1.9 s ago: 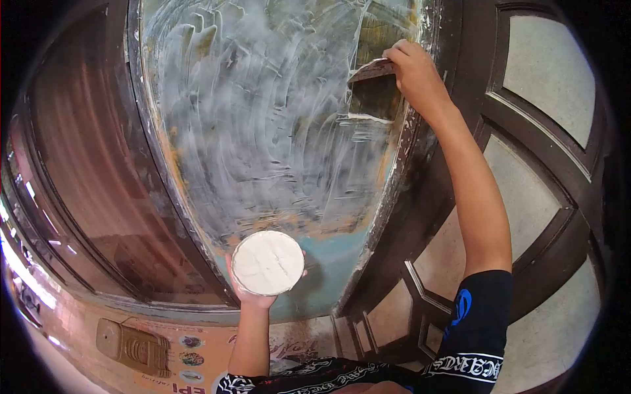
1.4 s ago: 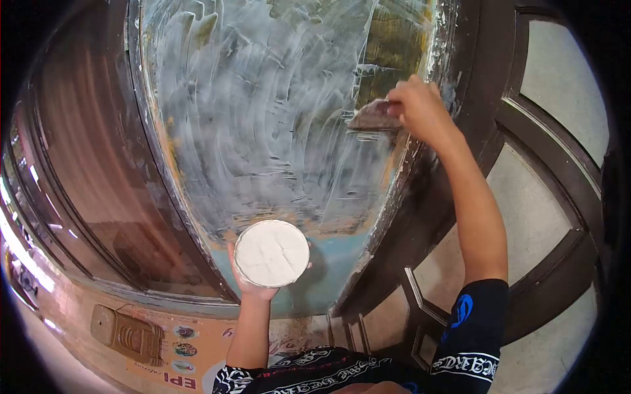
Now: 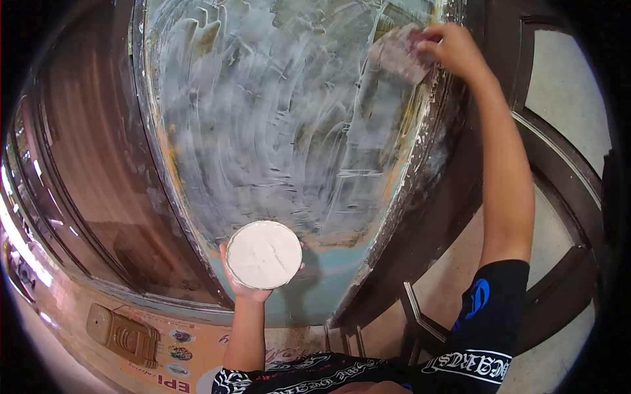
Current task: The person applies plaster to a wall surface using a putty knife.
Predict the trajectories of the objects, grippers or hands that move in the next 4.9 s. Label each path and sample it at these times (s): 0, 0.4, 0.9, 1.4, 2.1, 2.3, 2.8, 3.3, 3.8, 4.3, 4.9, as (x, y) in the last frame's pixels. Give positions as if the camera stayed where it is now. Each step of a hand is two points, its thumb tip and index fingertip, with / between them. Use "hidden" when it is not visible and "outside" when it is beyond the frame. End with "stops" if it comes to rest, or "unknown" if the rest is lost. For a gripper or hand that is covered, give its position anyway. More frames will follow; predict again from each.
round tub of white plaster: (264, 255) (263, 253) (252, 256) (258, 260) (256, 247) (251, 247) (252, 250) (245, 280) (236, 305) (239, 307) (242, 303)
plaster-stained red putty knife: (404, 53) (353, 189) (418, 21) (397, 51) (417, 2) (387, 55) (398, 36) (272, 256) (265, 291) (272, 294) (273, 291)
left hand: (222, 244)/(264, 224) (220, 243)/(264, 222) (209, 246)/(255, 224) (214, 251)/(253, 229) (209, 241)/(247, 217) (209, 241)/(247, 217) (209, 244)/(249, 219) (208, 267)/(245, 246) (201, 294)/(237, 276) (204, 294)/(238, 279) unknown
right hand: (421, 43)/(423, 33) (368, 179)/(369, 168) (442, 20)/(448, 22) (412, 41)/(416, 32) outside (406, 38)/(407, 34) (416, 23)/(420, 21) (287, 240)/(281, 235) (277, 278)/(274, 274) (289, 283)/(285, 279) (288, 279)/(286, 276)

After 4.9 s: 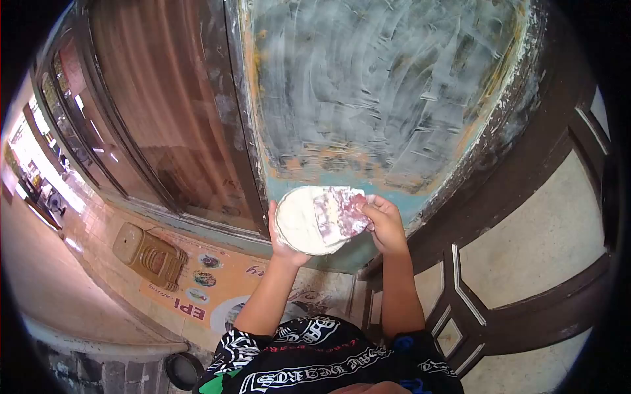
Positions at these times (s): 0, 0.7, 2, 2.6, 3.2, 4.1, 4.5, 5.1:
round tub of white plaster: (305, 221) (310, 217) (368, 164) (357, 162) (349, 162) (350, 163) (346, 158) (347, 159)
plaster-stained red putty knife: (341, 214) (342, 213) (491, 34) (501, 8) (498, 31) (493, 26) (491, 51) (501, 21)
right hand: (359, 204)/(357, 200) (361, 203)/(358, 199) (503, 24)/(504, 16) (516, 4)/(517, 1) (516, 20)/(513, 11) (508, 17)/(505, 10) (506, 40)/(502, 31) (516, 11)/(515, 5)

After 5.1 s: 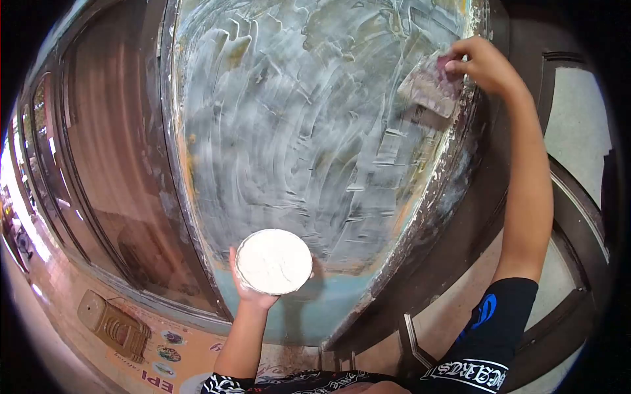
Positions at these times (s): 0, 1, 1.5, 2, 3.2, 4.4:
round tub of white plaster: (274, 262) (269, 263) (272, 262) (269, 268) (249, 287) (231, 294)
plaster-stained red putty knife: (432, 85) (447, 35) (440, 50) (430, 62) (355, 231) (407, 149)
left hand: (232, 248)/(272, 233) (225, 251)/(265, 234) (230, 249)/(268, 233) (227, 256)/(268, 238) (208, 273)/(252, 257) (190, 279)/(232, 264)
right hand: (449, 68)/(448, 59) (466, 20)/(467, 18) (458, 38)/(459, 34) (447, 43)/(449, 38) (370, 220)/(373, 214) (429, 137)/(431, 133)

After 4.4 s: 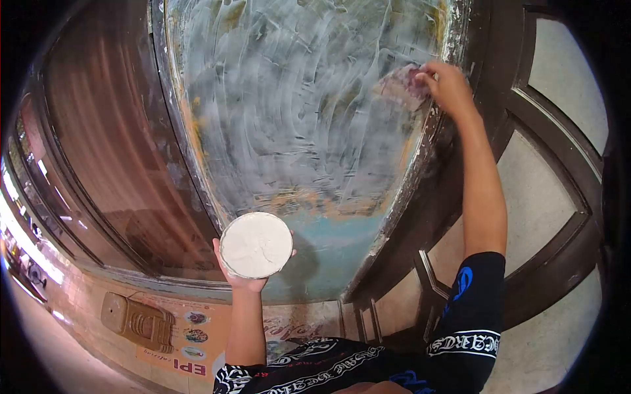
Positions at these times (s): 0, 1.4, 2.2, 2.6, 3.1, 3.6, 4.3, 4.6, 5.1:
round tub of white plaster: (256, 245) (259, 247) (268, 243) (273, 270) (289, 287) (280, 294) (285, 289) (289, 285) (291, 279)
plaster-stained red putty knife: (404, 87) (391, 120) (327, 181) (295, 246) (285, 246) (295, 264) (298, 264) (308, 247) (312, 251)
left hand: (213, 239)/(253, 215) (218, 242)/(255, 219) (226, 240)/(258, 216) (235, 263)/(264, 244) (250, 280)/(278, 262) (242, 292)/(267, 271) (248, 292)/(271, 269) (252, 287)/(280, 262) (254, 280)/(279, 255)
right hand: (423, 74)/(424, 72) (408, 105)/(406, 104) (347, 159)/(335, 145) (303, 230)/(293, 225) (296, 238)/(289, 235) (304, 248)/(294, 243) (308, 248)/(299, 244) (317, 236)/(311, 232) (322, 237)/(316, 237)

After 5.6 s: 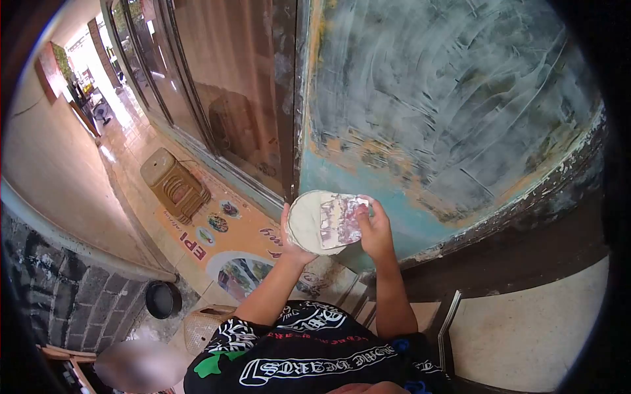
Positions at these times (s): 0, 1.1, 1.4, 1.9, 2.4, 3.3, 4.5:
round tub of white plaster: (317, 223) (283, 176) (290, 176) (292, 180) (291, 173) hidden (280, 175)
plaster-stained red putty knife: (344, 220) (315, 180) (316, 179) (321, 184) (318, 174) (308, 170) (360, 145)
left hand: (286, 203)/(323, 194) (254, 158)/(291, 150) (261, 157)/(300, 151) (263, 161)/(301, 154) (262, 155)/(300, 147) unknown
right hand: (359, 209)/(358, 196) (330, 170)/(330, 163) (334, 166)/(336, 158) (338, 170)/(337, 162) (337, 158)/(335, 151) (324, 157)/(322, 150) (372, 142)/(378, 142)

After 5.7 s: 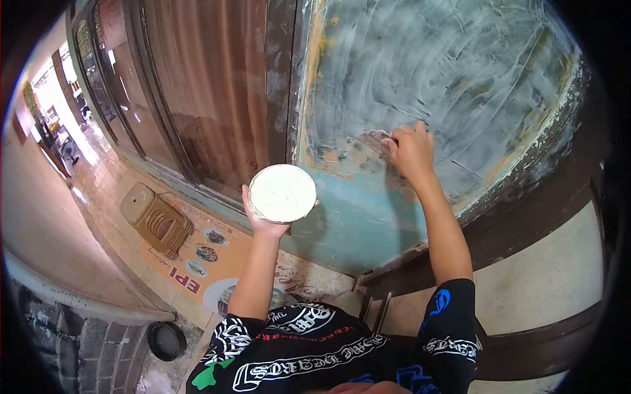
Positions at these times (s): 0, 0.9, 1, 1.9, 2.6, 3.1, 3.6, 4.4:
round tub of white plaster: hidden (280, 192) (277, 192) (262, 198) (265, 196) (278, 192) (275, 195) hidden
plaster-stained red putty knife: (376, 143) (348, 155) (354, 138) (326, 162) (353, 137) (378, 123) (352, 151) (396, 102)
right hand: (385, 142)/(391, 141) (352, 156)/(359, 155) (367, 138)/(372, 137) (333, 163)/(337, 160) (362, 138)/(369, 138) (391, 123)/(398, 125) (358, 152)/(364, 150) (411, 99)/(418, 101)

